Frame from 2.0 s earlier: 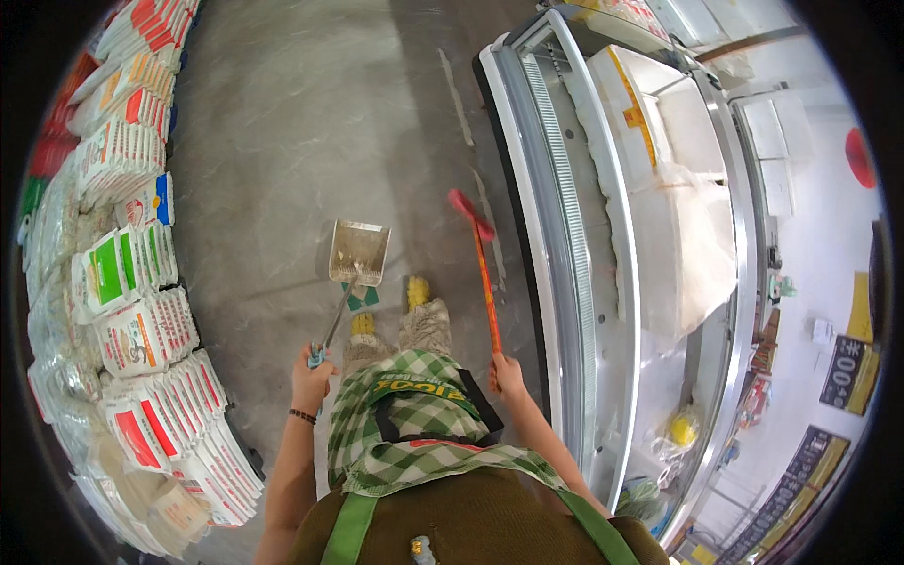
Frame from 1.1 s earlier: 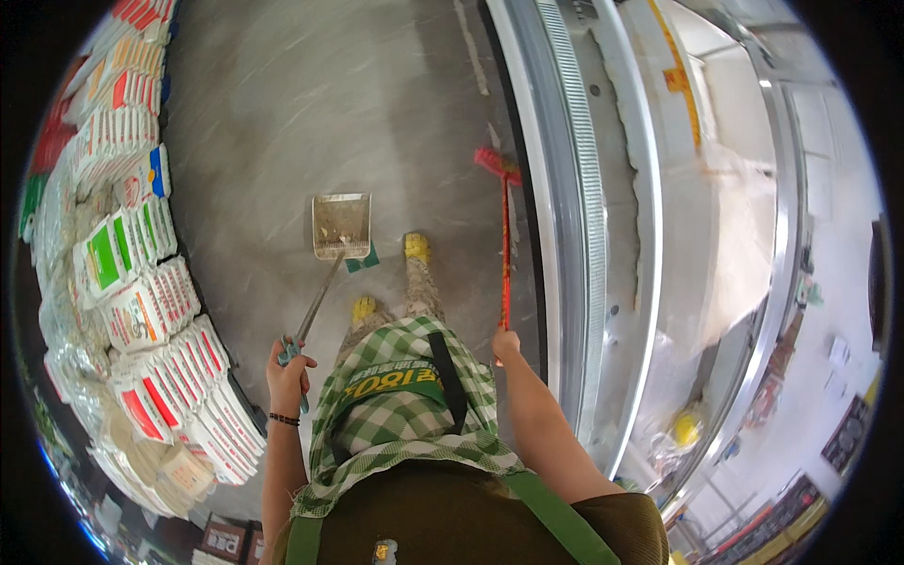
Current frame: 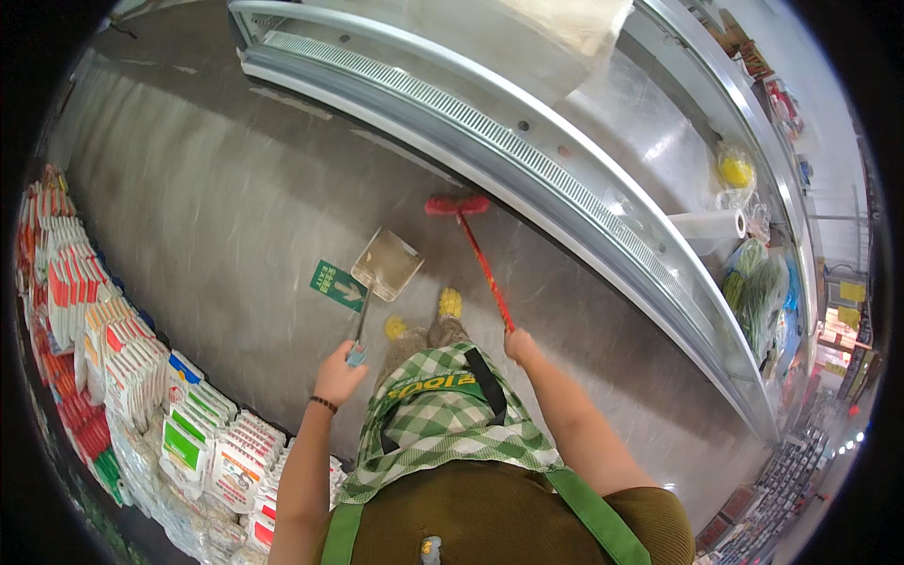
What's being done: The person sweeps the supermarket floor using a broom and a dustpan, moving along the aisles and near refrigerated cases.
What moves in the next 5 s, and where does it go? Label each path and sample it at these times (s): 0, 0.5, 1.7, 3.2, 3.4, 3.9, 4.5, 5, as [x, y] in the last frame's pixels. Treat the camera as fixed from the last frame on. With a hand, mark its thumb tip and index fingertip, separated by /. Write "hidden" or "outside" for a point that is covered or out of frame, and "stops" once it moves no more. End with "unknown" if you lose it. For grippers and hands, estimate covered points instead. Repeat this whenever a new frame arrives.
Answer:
red broom with long handle: [482, 261] [510, 255] [426, 290] [575, 391] [592, 397] [626, 350] [617, 411] [631, 404]
metal dustpan with long handle: [383, 271] [432, 268] [372, 298] [433, 345] [468, 347] [570, 363] [612, 400] [623, 411]
left hand: [363, 367]/[357, 353] [425, 312]/[417, 301] [353, 341]/[344, 325] [376, 377]/[371, 370] [404, 379]/[401, 371] [509, 402]/[507, 393] [578, 435]/[574, 427] [600, 437]/[595, 429]
right hand: [507, 327]/[514, 341] [511, 306]/[513, 321] [449, 351]/[458, 361] [554, 439]/[545, 446] [570, 437]/[561, 445] [611, 387]/[609, 387] [604, 456]/[606, 448] [612, 440]/[615, 431]

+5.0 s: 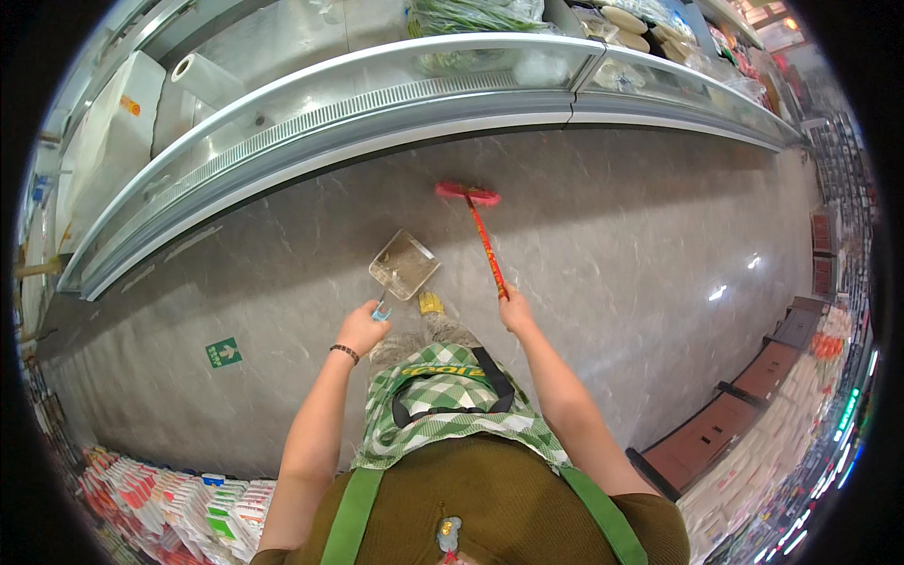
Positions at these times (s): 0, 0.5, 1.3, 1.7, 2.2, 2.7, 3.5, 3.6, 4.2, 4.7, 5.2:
red broom with long handle: [484, 240] [436, 302] [332, 337] [247, 349] [213, 330] [158, 287] [113, 308] [109, 307] [81, 317] [69, 322] [59, 340]
metal dustpan with long handle: [403, 270] [387, 282] [297, 371] [250, 432] [208, 444] [175, 449] [112, 417] [104, 411] [85, 397] [73, 390] [64, 390]
left hand: [385, 324]/[381, 318] [384, 307]/[379, 302] [315, 386]/[315, 380] [273, 451]/[276, 446] [235, 473]/[237, 469] [196, 483]/[200, 482] [121, 441]/[126, 442] [113, 438]/[117, 437] [92, 420]/[93, 420] [77, 409]/[78, 410] [68, 404]/[70, 405]
right hand: [501, 298]/[503, 284] [497, 350]/[490, 336] [411, 363]/[406, 350] [288, 352]/[286, 347] [226, 334]/[224, 340] [168, 300]/[164, 302] [117, 320]/[115, 322] [113, 319]/[111, 321] [85, 329]/[85, 328] [73, 333]/[73, 331] [61, 342]/[60, 343]

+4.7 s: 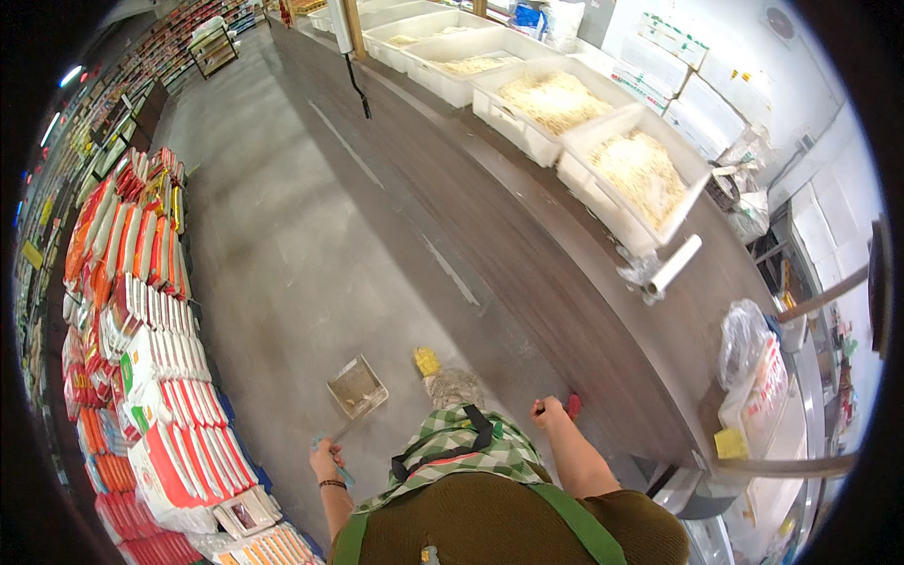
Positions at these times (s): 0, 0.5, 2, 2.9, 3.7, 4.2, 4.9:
red broom with long handle: [572, 407] [469, 297] [415, 139] [458, 201] [465, 275] [482, 261] [456, 255]
metal dustpan with long handle: [359, 393] [293, 267] [318, 241] [357, 241] stops
left hand: [327, 442]/[327, 443] [269, 317]/[268, 320] [288, 262]/[289, 265] [313, 248]/[316, 248] [314, 257]/[316, 259] [318, 247]/[321, 245] [316, 247]/[317, 249]
right hand: [537, 405]/[538, 401] [466, 310]/[469, 310] [432, 196]/[438, 208] [433, 292]/[440, 307] [391, 390]/[385, 406] [424, 363]/[419, 381] [394, 370]/[393, 380]

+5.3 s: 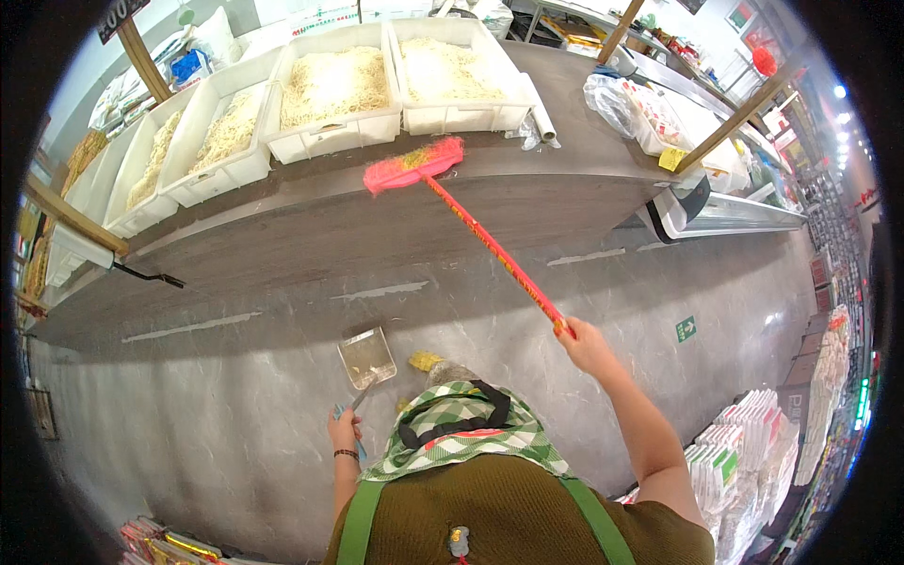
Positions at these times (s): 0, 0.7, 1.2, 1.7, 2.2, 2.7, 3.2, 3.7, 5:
red broom with long handle: [489, 240] [567, 339] [608, 284] [527, 276] [518, 290] [531, 275] [555, 289] [544, 300] [408, 291]
metal dustpan with long handle: [367, 366] [373, 355] [397, 337] [417, 311] [417, 301] [419, 304] [416, 306] [398, 302] [232, 337]
left hand: [349, 411]/[344, 407] [342, 412]/[342, 410] [344, 401]/[344, 401] [365, 389]/[362, 385] [365, 380]/[364, 376] [370, 374]/[367, 371] [367, 373]/[365, 370] [340, 379]/[340, 377] [188, 409]/[190, 405]
right hand: [562, 333]/[568, 340] [589, 394]/[587, 394] [599, 307]/[598, 310] [506, 311]/[510, 315] [538, 334]/[534, 334] [530, 314]/[531, 318] [565, 335]/[563, 337] [517, 317]/[516, 319] [382, 335]/[385, 337]

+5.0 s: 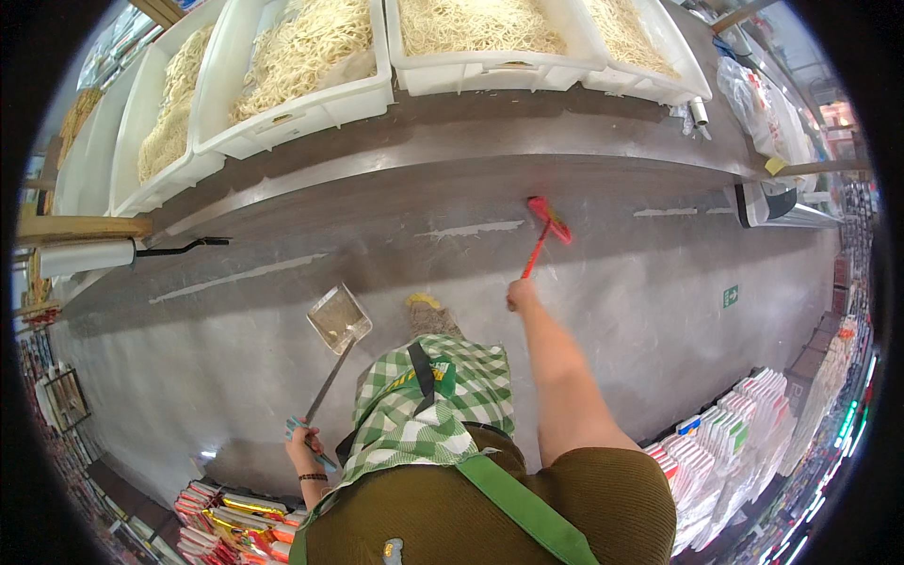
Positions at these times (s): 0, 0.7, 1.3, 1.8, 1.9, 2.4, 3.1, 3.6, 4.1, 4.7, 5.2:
red broom with long handle: [537, 250] [418, 315] [547, 308] [451, 334] [475, 342] [592, 357] [545, 392] [660, 396] [717, 349] [682, 362] [634, 358]
metal dustpan with long handle: [340, 325] [306, 319] [316, 324] [340, 329] [350, 324] [393, 319] [446, 327] [540, 346] [597, 343] [636, 340] [606, 336]
left hand: [303, 431]/[301, 423] [257, 394]/[259, 385] [256, 411]/[256, 401] [267, 387]/[269, 379] [270, 383]/[272, 375] [283, 380]/[285, 371] [363, 367]/[363, 358] [480, 376]/[472, 370] [554, 400]/[552, 401] [614, 389]/[608, 384] [544, 396]/[539, 387]
right hand: [506, 296]/[509, 299] [420, 370]/[429, 357] [522, 323]/[523, 322] [444, 380]/[449, 365] [465, 393]/[472, 378] [566, 359]/[564, 359] [527, 435]/[524, 434] [632, 427]/[630, 425] [701, 362]/[700, 361] [661, 389]/[664, 385] [607, 375]/[611, 369]

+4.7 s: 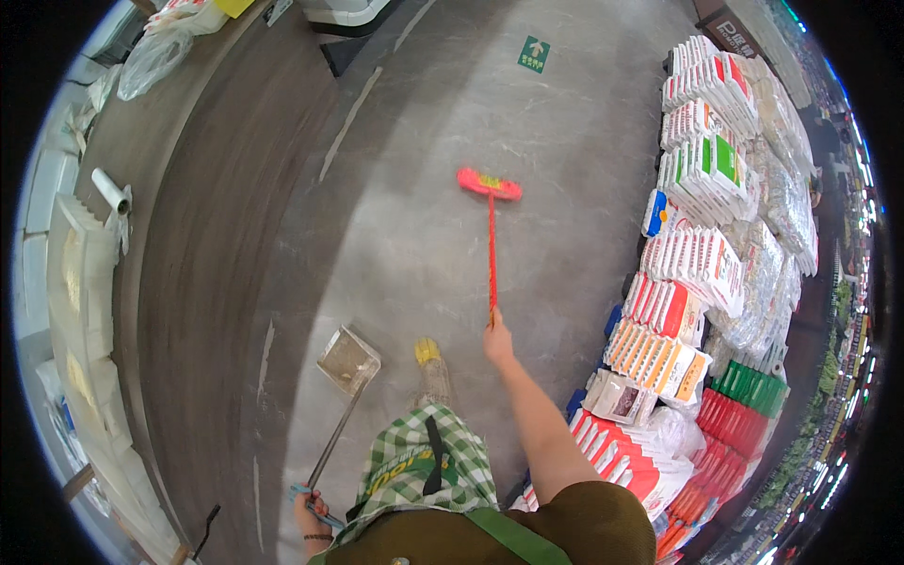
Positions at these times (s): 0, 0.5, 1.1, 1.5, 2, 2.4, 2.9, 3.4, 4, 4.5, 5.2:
red broom with long handle: [492, 254] [389, 361] [296, 402] [284, 366] [242, 449] [240, 502] [242, 555] [237, 552] [235, 506] [245, 524] [263, 516]
metal dustpan with long handle: [350, 364] [306, 415] [258, 472] [255, 501] [282, 547] outside outside outside outside outside outside
left hand: [305, 492]/[304, 486] [294, 513]/[293, 505] [286, 534]/[284, 528] [299, 564]/[298, 559] outside outside outside outside outside outside outside
right hand: [490, 323]/[496, 307] [375, 412]/[382, 393] [332, 444]/[330, 424] [296, 390]/[294, 389] [263, 466]/[258, 462] [263, 508]/[263, 506] [252, 556]/[250, 549] [237, 544]/[237, 539] [236, 509]/[236, 500] [240, 525]/[240, 515] [244, 504]/[240, 495]

